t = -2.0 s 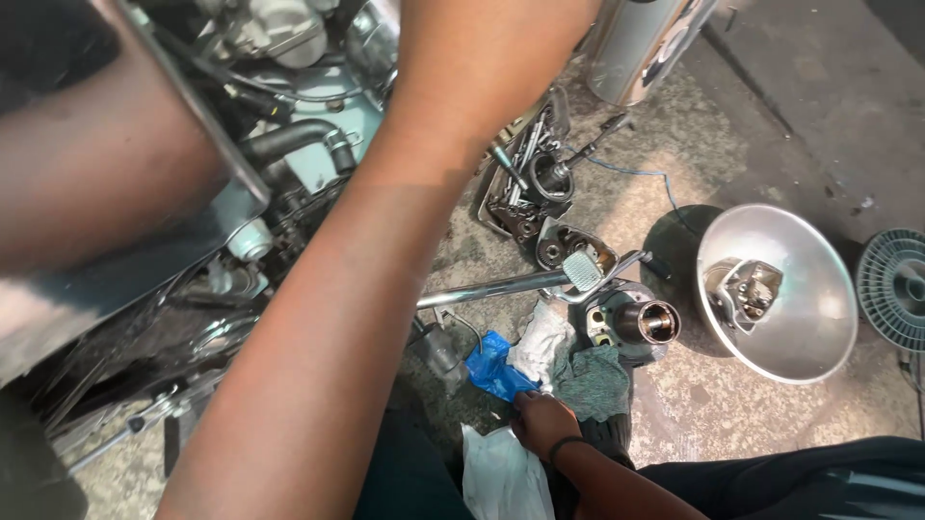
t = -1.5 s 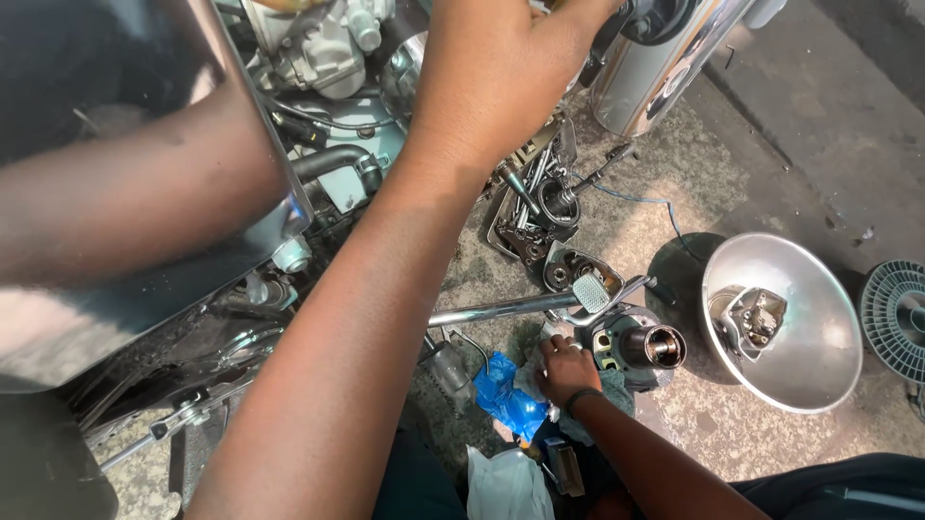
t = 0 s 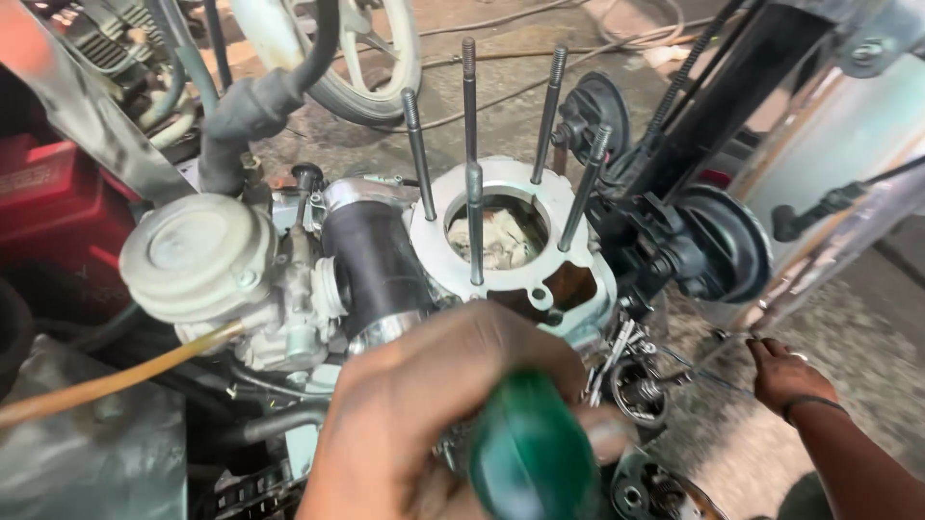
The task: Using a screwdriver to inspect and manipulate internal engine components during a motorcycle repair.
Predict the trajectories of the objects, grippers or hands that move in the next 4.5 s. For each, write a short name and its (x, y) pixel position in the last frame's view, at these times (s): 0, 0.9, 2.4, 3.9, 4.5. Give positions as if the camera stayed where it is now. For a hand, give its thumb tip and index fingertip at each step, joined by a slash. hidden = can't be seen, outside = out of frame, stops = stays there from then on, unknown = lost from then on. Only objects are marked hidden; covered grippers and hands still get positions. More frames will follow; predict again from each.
green-handled screwdriver: (529, 448) (590, 355) (522, 390) (451, 290) (436, 350)
steel socket: hidden (747, 431) hidden (617, 470) (585, 451)
left hand: (625, 423)/(569, 383) (687, 429)/(630, 363) (575, 480)/(549, 314) (505, 332)/(503, 297) (509, 417)/(506, 367)
right hand: (769, 370)/(753, 340) (768, 427)/(752, 418) unknown

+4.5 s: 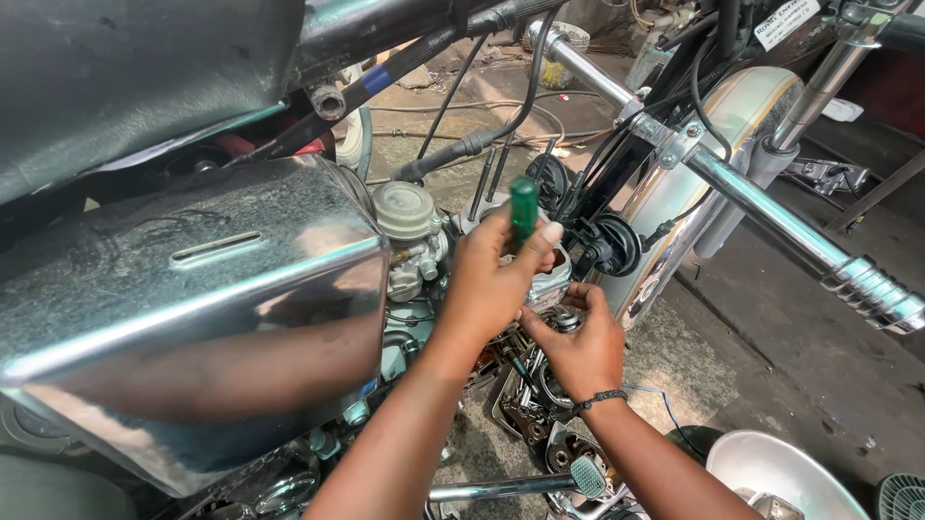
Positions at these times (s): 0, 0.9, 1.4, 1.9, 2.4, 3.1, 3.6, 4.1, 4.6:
green-handled screwdriver: (523, 224) (558, 253) (504, 223) (525, 223) (503, 212) hidden hidden hidden (495, 260)
steel socket: (567, 321) (568, 319) (562, 323) (566, 321) (566, 317) (736, 447) (743, 440) (743, 445) (724, 448)
left hand: (560, 236)/(548, 235) (587, 253)/(565, 244) (529, 222)/(525, 222) (557, 233)/(548, 227) (526, 207)/(525, 214) (663, 479)/(663, 466) unknown
right hand: (521, 314)/(571, 292) (530, 311)/(566, 289) (517, 318)/(564, 298) (533, 315)/(568, 298) (523, 316)/(571, 298) (687, 443)/(707, 388) (697, 428)/(726, 385) (705, 443)/(712, 392) (687, 446)/(694, 402)

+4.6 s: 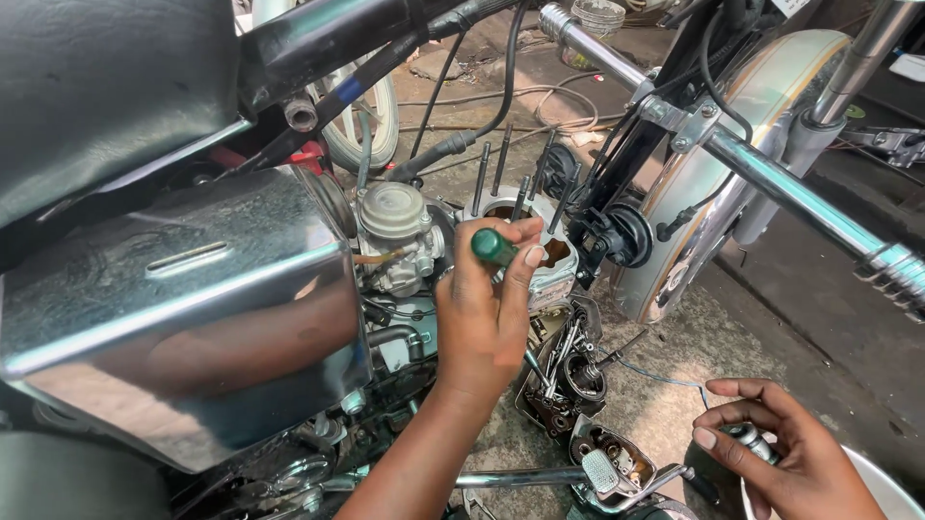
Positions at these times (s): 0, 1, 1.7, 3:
green-handled screwdriver: (497, 251) (516, 251) (513, 253) (505, 253)
steel socket: (752, 441) (733, 442) hidden (567, 324)
left hand: (533, 249)/(513, 236) (562, 250)/(535, 236) (546, 235)/(519, 205) (543, 244)/(518, 247)
right hand: (710, 437)/(721, 393) (697, 446)/(701, 403) (474, 207)/(420, 163) (531, 323)/(579, 290)

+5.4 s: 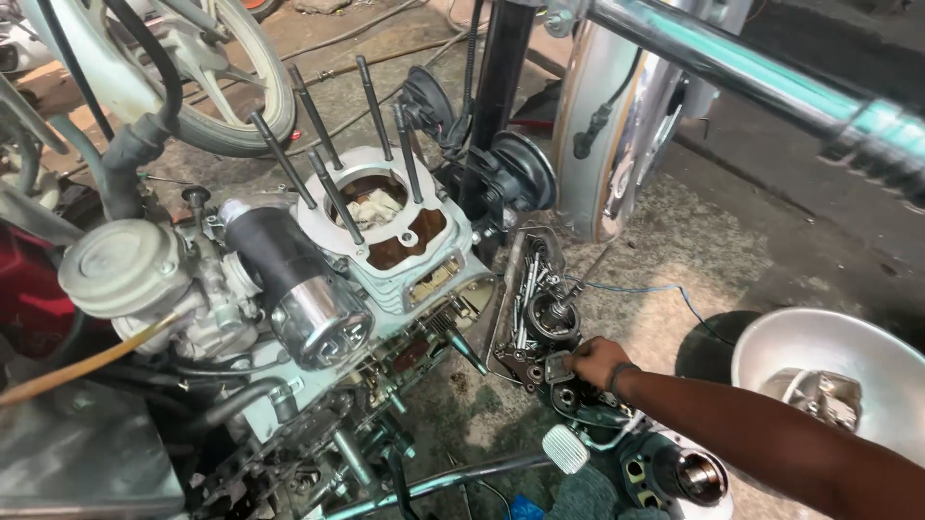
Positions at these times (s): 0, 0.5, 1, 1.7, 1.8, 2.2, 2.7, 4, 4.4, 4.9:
green-handled screwdriver: hidden hidden outside outside (644, 465) (620, 399) (582, 342) (589, 327) (588, 328) (564, 355)
steel socket: (559, 367) hidden hidden outside stops
right hand: (565, 361)/(575, 367) (611, 506)/(602, 486) (622, 453)/(616, 425) outside/(565, 451) (698, 518)/(637, 418) (606, 427)/(618, 447) (558, 347)/(544, 370) (562, 339)/(561, 357) (562, 341)/(558, 359) (534, 366)/(551, 388)

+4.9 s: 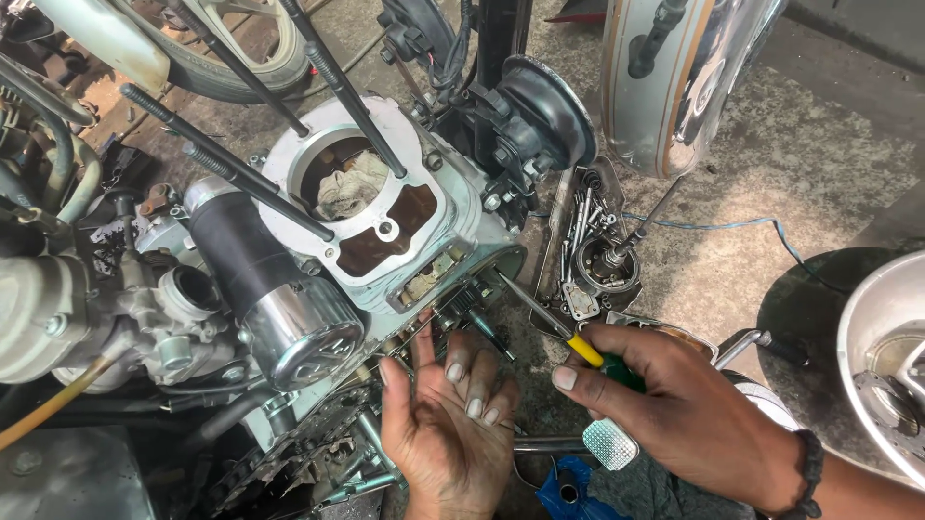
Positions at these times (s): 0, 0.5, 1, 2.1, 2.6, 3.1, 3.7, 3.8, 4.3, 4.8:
green-handled screwdriver: (596, 358) (583, 361) (569, 369) (488, 329) (514, 309) (521, 325) (542, 332) (543, 330) (541, 324) (539, 322)
left hand: (384, 355)/(433, 305) (354, 351)/(439, 307) (329, 375)/(443, 315) (327, 387)/(442, 318) (336, 382)/(442, 320) (354, 359)/(436, 317) (316, 384)/(417, 324) (319, 379)/(420, 325) (316, 389)/(420, 325) (328, 390)/(429, 316)
right hand: (557, 376)/(579, 395) (565, 396)/(566, 380) (561, 405)/(554, 367) (506, 374)/(500, 322) (509, 328)/(536, 267) (531, 359)/(547, 321) (563, 363)/(575, 335) (564, 361)/(576, 333) (562, 354)/(577, 325) (559, 351)/(573, 322)

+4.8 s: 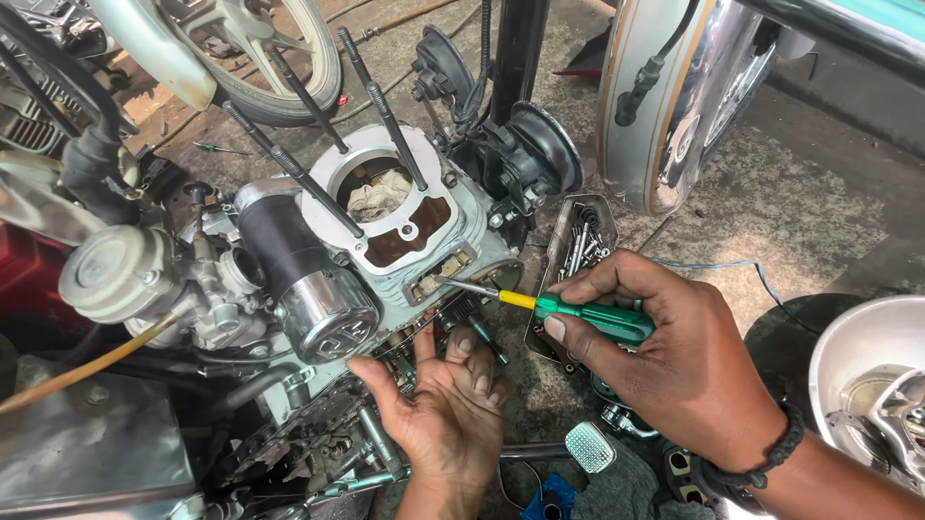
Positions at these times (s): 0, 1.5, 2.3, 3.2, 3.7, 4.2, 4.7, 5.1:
green-handled screwdriver: (542, 305) (501, 283) (518, 279) hidden hidden hidden (509, 352) (558, 339)
left hand: (349, 363)/(441, 306) (350, 368)/(436, 320) (340, 370)/(436, 310) (363, 349)/(418, 296) (395, 371)/(438, 326) (376, 364)/(430, 326) (361, 381)/(414, 333) (352, 384)/(419, 328)
right hand: (558, 330)/(571, 307) (511, 299)/(529, 264) (540, 301)/(561, 256) unknown

